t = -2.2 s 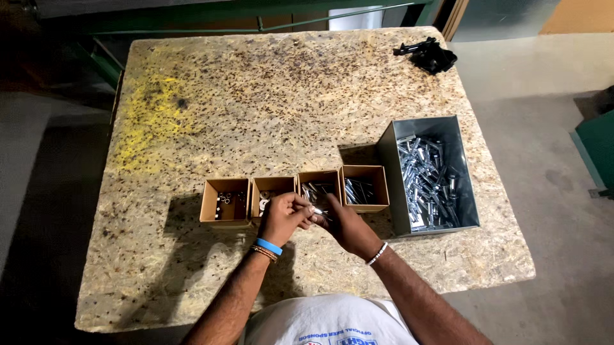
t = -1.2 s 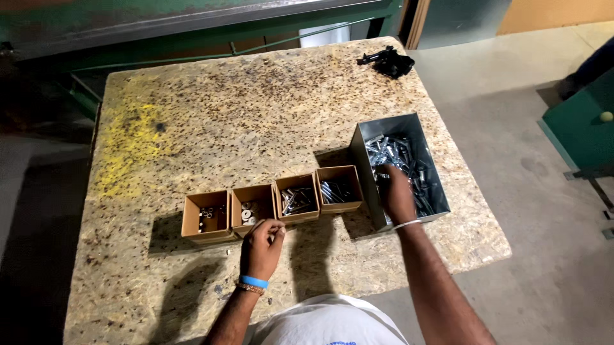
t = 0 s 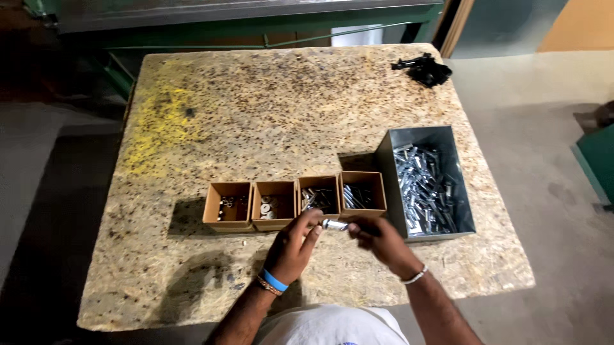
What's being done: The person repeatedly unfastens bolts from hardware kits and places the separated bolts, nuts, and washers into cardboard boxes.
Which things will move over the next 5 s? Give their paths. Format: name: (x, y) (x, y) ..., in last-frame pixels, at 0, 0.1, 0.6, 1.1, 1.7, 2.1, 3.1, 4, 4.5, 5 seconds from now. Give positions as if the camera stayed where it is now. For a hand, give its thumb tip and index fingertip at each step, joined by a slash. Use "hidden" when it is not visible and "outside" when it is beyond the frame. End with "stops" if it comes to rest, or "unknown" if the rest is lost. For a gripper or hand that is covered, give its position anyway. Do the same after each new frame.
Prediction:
silver bolt: (335, 225) (326, 229) (313, 224) (309, 231) (304, 223) (302, 229) (295, 223) (303, 225) (322, 224) (343, 215)
silver metal sleeve: hidden hidden hidden hidden hidden hidden hidden hidden (310, 214) (305, 198)
left hand: (318, 229)/(319, 211) (313, 226)/(316, 222) (299, 220)/(303, 225) (304, 221)/(305, 227) (297, 224)/(301, 220) (299, 216)/(287, 235) (283, 208)/(285, 227) (280, 209)/(282, 204) (316, 215)/(313, 213) (296, 186)/(296, 184)
right hand: (352, 227)/(345, 225) (340, 231)/(331, 227) (313, 228)/(309, 231) (306, 233)/(303, 237) (302, 228)/(300, 231) (298, 231)/(293, 230) (298, 229)/(294, 227) (307, 234)/(305, 237) (311, 225)/(306, 219) (348, 224)/(344, 233)

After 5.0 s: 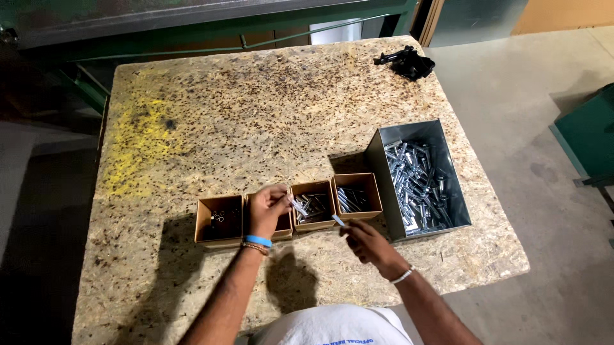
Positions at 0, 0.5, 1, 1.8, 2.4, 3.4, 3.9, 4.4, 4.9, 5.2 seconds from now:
silver bolt: hidden hidden hidden hidden hidden (410, 196) (329, 261) (314, 255) (312, 243) (311, 245)
left hand: (289, 194)/(288, 192) (315, 194)/(319, 190) (300, 217)/(304, 217) (311, 215)/(315, 201) (306, 223)/(318, 211) (304, 260)/(315, 245) (312, 253)/(316, 246) (304, 251)/(300, 260) (305, 252)/(299, 264) (307, 245)/(299, 248)
right hand: (344, 230)/(342, 238) (361, 202)/(357, 194) (356, 198)/(351, 195) (329, 224)/(323, 216) (414, 197)/(417, 192) (412, 196)/(408, 192) (332, 253)/(327, 256) (316, 255)/(314, 259) (318, 243)/(317, 251) (313, 246)/(311, 253)

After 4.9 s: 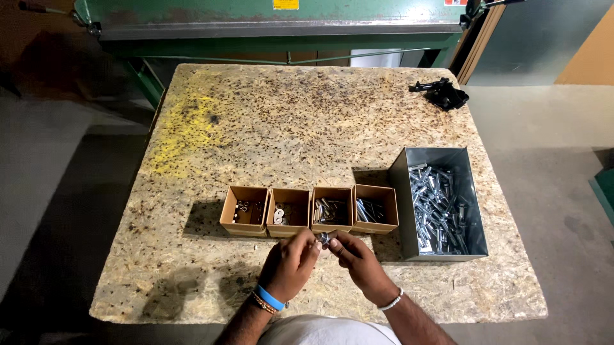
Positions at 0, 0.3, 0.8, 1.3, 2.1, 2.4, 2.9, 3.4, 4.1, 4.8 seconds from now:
silver bolt: (325, 240) (324, 241) (324, 236) (320, 235) (311, 236) (311, 230) (315, 228) (316, 229) (352, 227) hidden
left hand: (318, 245)/(310, 256) (320, 238)/(313, 242) (317, 232)/(310, 236) (317, 232)/(316, 231) (309, 221)/(301, 236) (306, 219)/(302, 224) (271, 202)/(268, 207) (312, 223)/(313, 217) (325, 205)/(325, 200) (321, 229)/(325, 223)
right hand: (330, 242)/(329, 249) (326, 243)/(322, 250) (326, 238)/(322, 245) (321, 236)/(318, 243) (311, 236)/(310, 243) (313, 233)/(307, 236) (322, 230)/(316, 227) (324, 232)/(318, 227) (355, 236)/(360, 227) (427, 220)/(428, 218)

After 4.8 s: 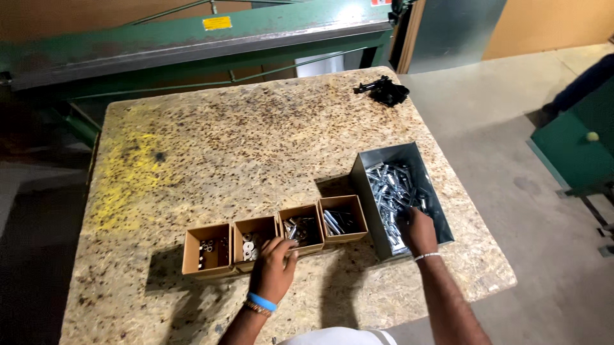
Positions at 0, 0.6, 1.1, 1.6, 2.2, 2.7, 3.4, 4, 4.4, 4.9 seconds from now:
silver bolt: hidden hidden hidden (321, 251) (306, 259) (304, 258) (298, 266) (325, 238) stops
left hand: (295, 254)/(298, 246) (296, 259)/(299, 255) (292, 259)/(296, 256) (301, 260)/(304, 245) (299, 272)/(298, 256) (302, 261)/(292, 270) (293, 256)/(295, 261) (288, 291)/(280, 276) (283, 278)/(290, 257) (287, 277)/(282, 262)
right hand: (396, 218)/(396, 216) (395, 235)/(394, 242) (393, 228)/(395, 230) (326, 254)/(315, 253) (307, 264)/(301, 266) (304, 265)/(304, 271) (299, 270)/(286, 266) (330, 245)/(321, 238) (328, 243)/(324, 247) (326, 245)/(324, 249)

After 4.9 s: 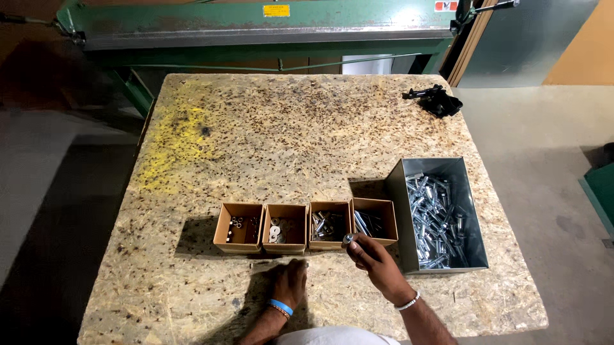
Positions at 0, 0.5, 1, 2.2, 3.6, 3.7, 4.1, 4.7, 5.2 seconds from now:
silver bolt: (348, 240) (338, 245) (324, 250) hidden hidden hidden hidden hidden hidden
silver bolt: hidden hidden hidden hidden (358, 255) (346, 259) (330, 259) (330, 251) (327, 251)
left hand: (304, 269)/(301, 253) (259, 227)/(256, 225) (325, 248)/(322, 241) (316, 245)/(319, 243) (340, 262)/(344, 247) (334, 266)/(342, 252) (330, 255)/(321, 263) (326, 259)/(325, 235) (328, 252)/(323, 249)
right hand: (352, 245)/(349, 248) (342, 251)/(336, 250) (329, 259)/(322, 246) (376, 226)/(373, 217) (369, 258)/(357, 250) (349, 261)/(338, 262) (335, 262)/(331, 270) (334, 253)/(329, 262) (330, 252)/(334, 265)

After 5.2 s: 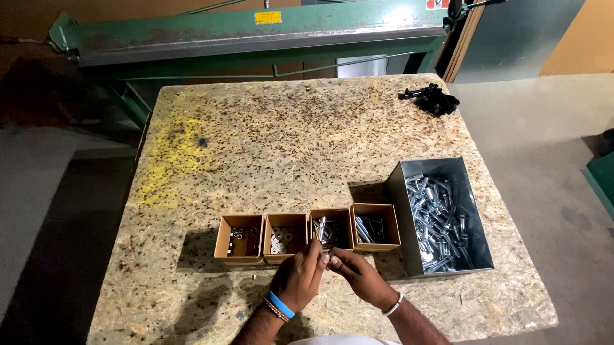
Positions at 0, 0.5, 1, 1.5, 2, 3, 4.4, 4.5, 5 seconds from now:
silver bolt: (326, 258) (324, 258) (324, 258) (323, 257) (329, 253) (376, 218) hidden hidden hidden
silver bolt: hidden hidden hidden hidden hidden hidden hidden (438, 250) (348, 265)
left hand: (327, 259)/(322, 256) (319, 263)/(323, 255) (256, 225)/(249, 227) (322, 259)/(324, 255) (331, 251)/(330, 253) (317, 241)/(320, 236) (330, 266)/(332, 262) (340, 267)/(341, 258) (341, 267)/(346, 259)
right hand: (329, 259)/(334, 271) (326, 262)/(325, 272) (328, 259)/(322, 268) (327, 265)/(319, 251) (331, 263)/(320, 251) (382, 230)/(380, 216) (448, 253)/(440, 264) (441, 253)/(435, 254) (354, 276)/(347, 251)

